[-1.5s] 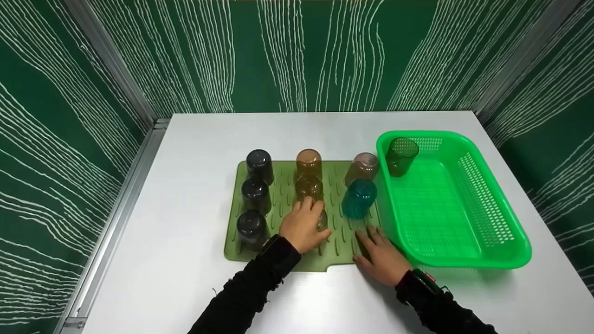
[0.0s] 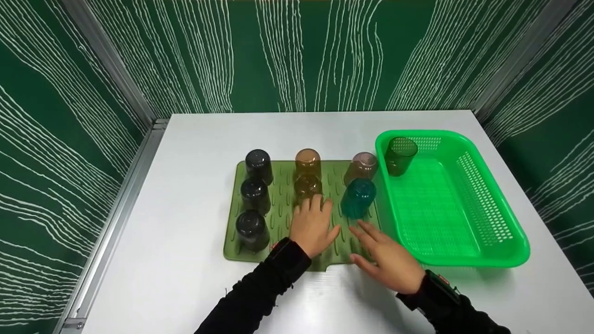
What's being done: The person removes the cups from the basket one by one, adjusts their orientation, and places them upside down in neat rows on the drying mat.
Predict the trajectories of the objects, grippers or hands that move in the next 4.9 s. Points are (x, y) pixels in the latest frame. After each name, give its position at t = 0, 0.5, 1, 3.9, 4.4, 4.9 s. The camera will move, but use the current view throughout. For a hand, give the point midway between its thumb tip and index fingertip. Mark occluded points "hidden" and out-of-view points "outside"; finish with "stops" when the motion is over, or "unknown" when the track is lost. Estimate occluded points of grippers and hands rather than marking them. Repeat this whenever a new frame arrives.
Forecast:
smoky gray translucent cup: (400, 156) (400, 156) (400, 156) (382, 196) (375, 206) (368, 200)
left hand: (347, 211) (371, 203) (405, 225) (398, 217) (366, 188) (366, 179)
right hand: (363, 238) (399, 189) (413, 152) (395, 205) (386, 216) (383, 219)

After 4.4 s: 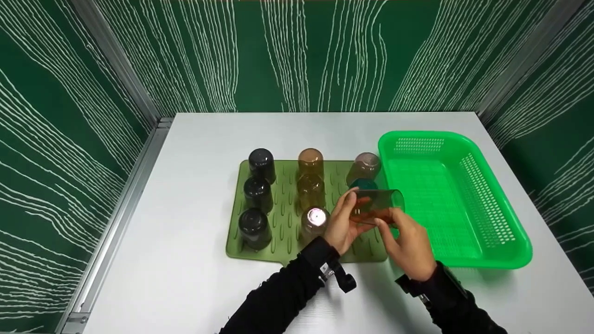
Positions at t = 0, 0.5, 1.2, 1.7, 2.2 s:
smoky gray translucent cup: (377, 206) (370, 200) (365, 212) (370, 223) (371, 226)
left hand: (369, 188) (368, 179) (388, 199) (396, 218) (395, 223)
right hand: (388, 216) (385, 218) (378, 248) (380, 259) (379, 259)

